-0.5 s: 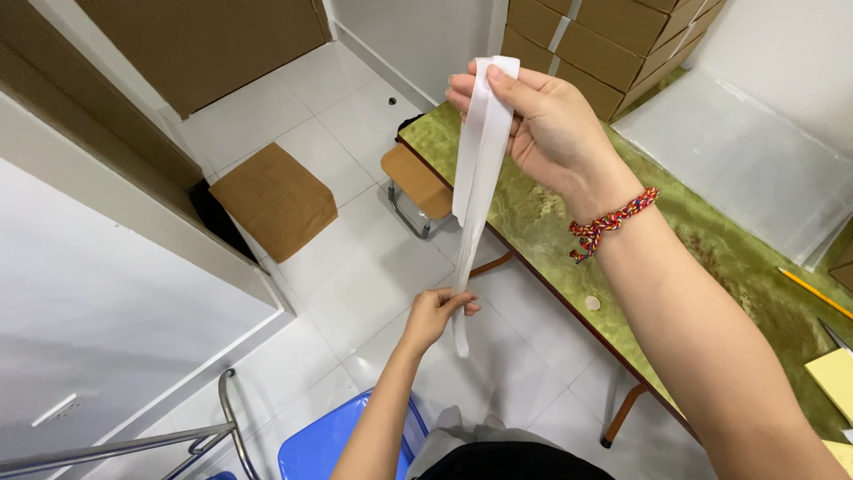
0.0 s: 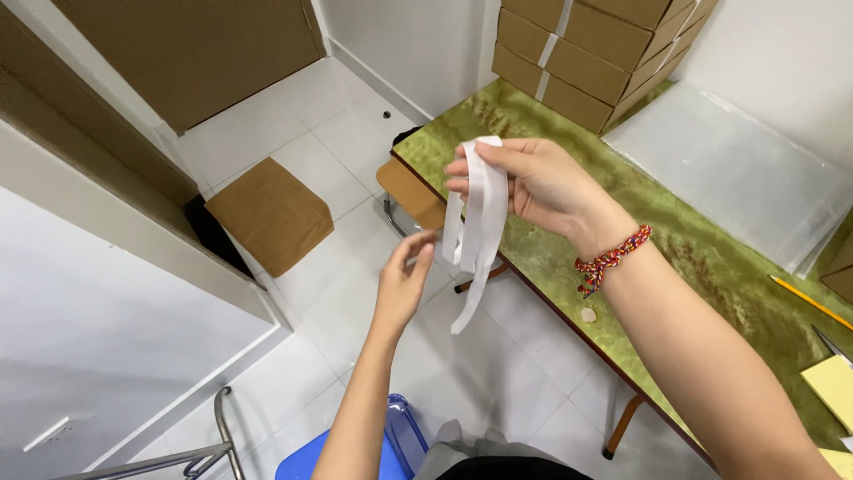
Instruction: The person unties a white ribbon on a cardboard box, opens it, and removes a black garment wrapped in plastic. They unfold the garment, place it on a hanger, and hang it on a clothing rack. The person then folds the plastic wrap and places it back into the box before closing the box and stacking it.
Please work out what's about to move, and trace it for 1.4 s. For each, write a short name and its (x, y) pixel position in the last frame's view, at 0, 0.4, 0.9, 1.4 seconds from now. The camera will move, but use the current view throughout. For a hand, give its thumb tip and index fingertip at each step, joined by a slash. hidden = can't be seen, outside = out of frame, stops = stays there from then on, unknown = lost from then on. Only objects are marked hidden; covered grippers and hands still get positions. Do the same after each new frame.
white ribbon: (480, 220) (527, 251) (719, 320) outside
left hand: (431, 245)/(434, 230) (488, 199)/(506, 203) (721, 333)/(715, 375) outside
right hand: (474, 147)/(456, 154) (541, 190)/(514, 189) (803, 242)/(757, 227) outside

